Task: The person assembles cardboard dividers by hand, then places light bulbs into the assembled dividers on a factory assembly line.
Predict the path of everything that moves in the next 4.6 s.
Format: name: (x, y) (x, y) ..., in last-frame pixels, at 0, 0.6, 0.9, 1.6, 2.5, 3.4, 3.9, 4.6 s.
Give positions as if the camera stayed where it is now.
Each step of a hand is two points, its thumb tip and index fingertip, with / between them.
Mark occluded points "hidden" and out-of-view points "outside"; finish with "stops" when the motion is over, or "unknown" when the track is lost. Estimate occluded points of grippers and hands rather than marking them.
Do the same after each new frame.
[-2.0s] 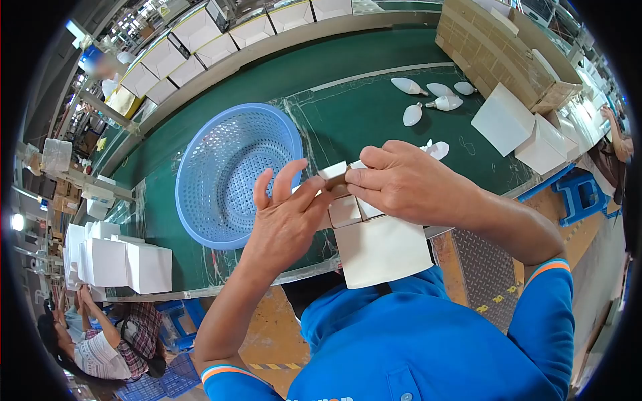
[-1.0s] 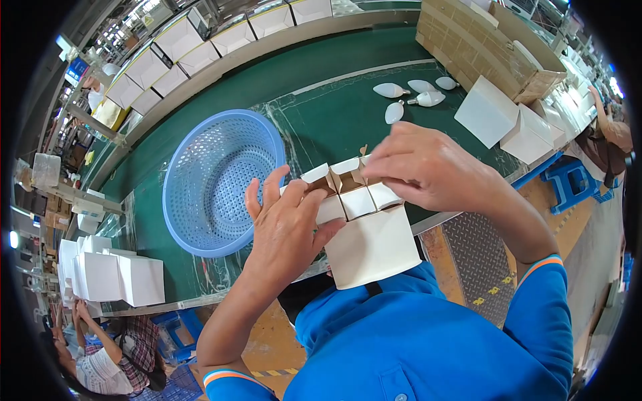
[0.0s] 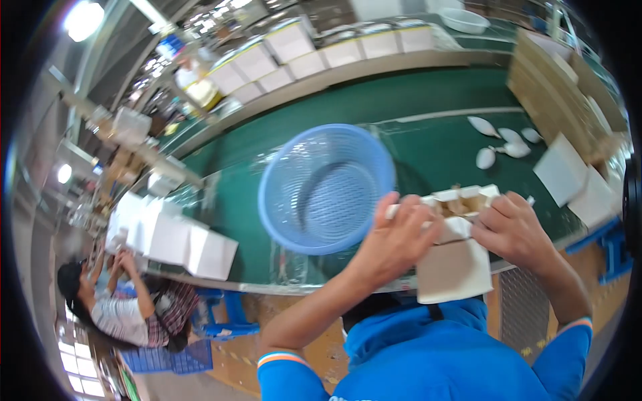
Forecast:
crumpled white paper: (530, 202) (537, 206) (540, 209) (536, 217) (520, 201) (505, 190) (509, 194) (501, 203)
left hand: (421, 234)/(432, 222) (436, 249)/(439, 241) (433, 240)/(432, 236) (427, 222)/(442, 214) (426, 214)/(433, 186) (426, 215)/(426, 194) stops
right hand: (486, 241)/(480, 232) (488, 240)/(486, 232) (491, 234)/(489, 227) (486, 231)/(488, 224) (468, 230)/(468, 223) (457, 230)/(459, 225) (453, 234)/(454, 227) (454, 245)/(453, 241)

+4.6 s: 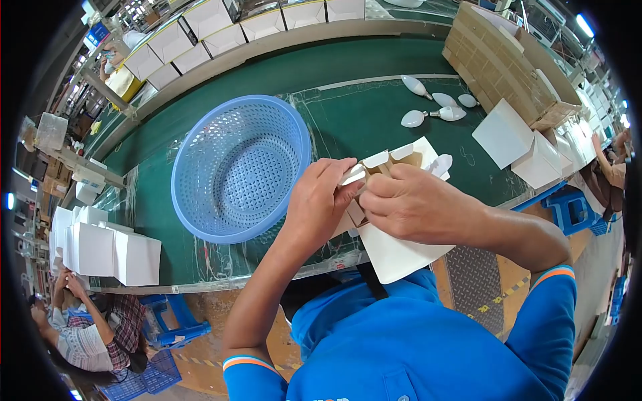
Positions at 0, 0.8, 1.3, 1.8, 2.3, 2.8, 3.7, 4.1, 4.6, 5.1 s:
crumpled white paper: (441, 165) (460, 163) (471, 161) (455, 149) (452, 149) (458, 149) (481, 147) (491, 146) (493, 164) (484, 159)
left hand: (357, 185)/(353, 164) (353, 202)/(353, 166) stops
right hand: (389, 217)/(387, 212) (411, 198)/(391, 198) (407, 207)/(398, 190) (393, 185)/(390, 182) (408, 207)/(410, 204) (402, 203)/(406, 200) (425, 178)/(410, 170) (433, 195)/(424, 175) (433, 199)/(420, 186) (430, 196)/(427, 189)

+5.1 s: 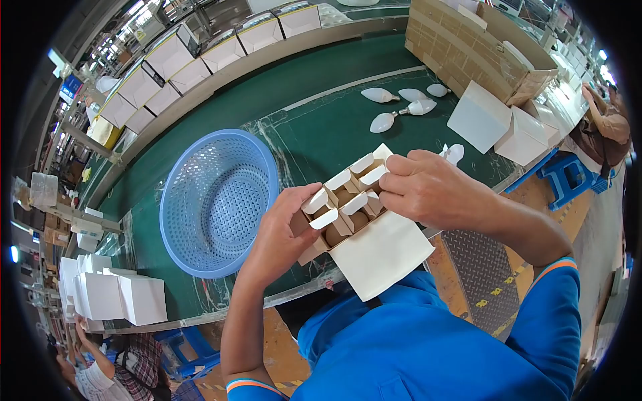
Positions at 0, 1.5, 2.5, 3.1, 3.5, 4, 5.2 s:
crumpled white paper: (452, 153) (454, 156) (453, 158) (452, 161) (457, 139) (427, 147) (453, 180)
left hand: (317, 231)/(318, 188) (331, 221)/(343, 184) (321, 236)/(326, 214) (340, 224)/(336, 200) (341, 224)/(340, 200) (340, 221)/(343, 185) (337, 261)/(353, 235)
right hand: (400, 203)/(396, 197) (395, 203)/(383, 195) (392, 203)/(379, 194) (391, 205)/(378, 195) (395, 173)/(380, 163) (374, 191)/(351, 183) (390, 219)/(378, 210)

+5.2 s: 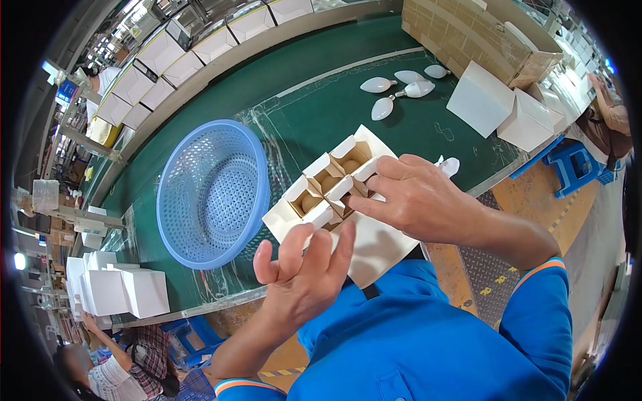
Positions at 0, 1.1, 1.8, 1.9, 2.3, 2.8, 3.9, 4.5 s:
white cardboard box with dividers: (343, 200) (341, 195) (347, 199) (347, 199) (350, 200) (359, 192) (298, 174) (301, 167)
crumpled white paper: (448, 166) (445, 169) (461, 167) (455, 168) (418, 181) hidden hidden hidden
left hand: (324, 252)/(340, 225) (348, 237)/(340, 201) (306, 272)/(273, 248) (318, 263)/(269, 238) (353, 235)/(307, 199) (352, 230)/(331, 206) (347, 230)/(322, 209) (348, 223)/(315, 197)
right hand: (381, 207)/(367, 198) (374, 205)/(373, 199) (446, 161)/(425, 143) (444, 160)/(427, 139) (400, 182)/(390, 162) (398, 175)/(395, 152) (347, 210)/(334, 178) (348, 196)/(334, 173)

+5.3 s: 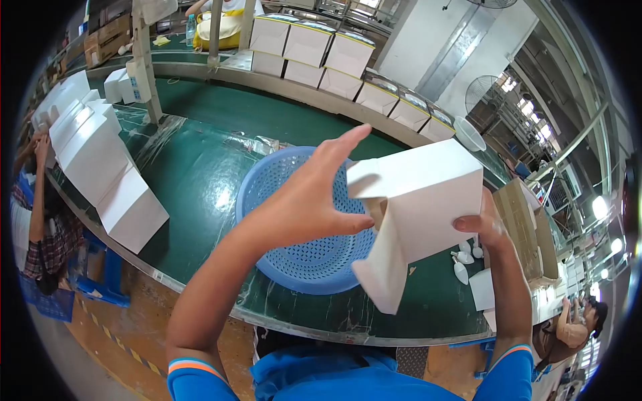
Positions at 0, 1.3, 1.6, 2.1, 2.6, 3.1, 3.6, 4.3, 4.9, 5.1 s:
white cardboard box with dividers: (416, 206) (359, 181) (382, 186) (434, 240) (472, 285) (448, 269) (416, 254) (395, 212) (357, 188) (347, 189)
crumpled white paper: hidden hidden (475, 198) hidden hidden hidden hidden (484, 246) (479, 215) (469, 208)
left hand: (367, 224)/(363, 130) (317, 187)/(314, 129) (365, 184)/(365, 134) (442, 263)/(457, 237) (442, 277)/(461, 259) (404, 247)/(408, 231) (385, 258)/(391, 249) (371, 249)/(377, 234) (333, 216)/(344, 204) (335, 215)/(344, 202)
right hand: (457, 225)/(445, 180) (445, 188)/(397, 108) (447, 174)/(430, 139) unknown

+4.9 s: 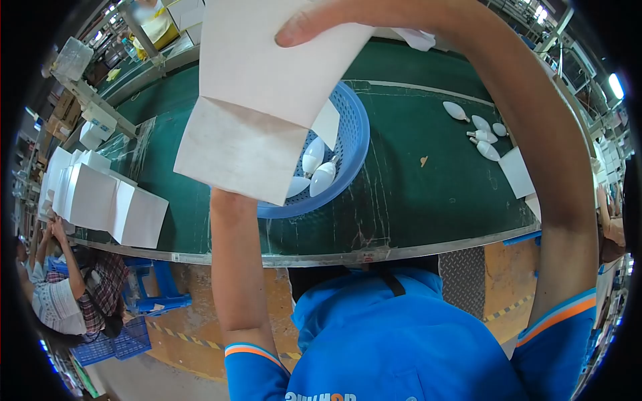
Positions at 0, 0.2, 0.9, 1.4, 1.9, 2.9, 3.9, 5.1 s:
white cardboard box with dividers: (271, 85) (259, 90) (283, 84) (296, 86) (295, 78) (437, 117) (259, 75) (256, 72)
crumpled white paper: (417, 39) (397, 36) (425, 48) (444, 60) (444, 68) (479, 157) hidden hidden
left hand: (277, 126)/(287, 110) (274, 124)/(283, 108) (264, 123)/(277, 105) (278, 118)/(291, 99) (254, 129)/(270, 101) (410, 152)/(422, 114) (213, 117)/(229, 92) (228, 90)/(246, 73)
right hand: (303, 26)/(315, 15) (261, 52)/(288, 17) (318, 41)/(320, 9) (340, 35)/(361, 24) (353, 41)/(341, 17) (469, 136)/(434, 101) (300, 29)/outside (293, 9)/outside

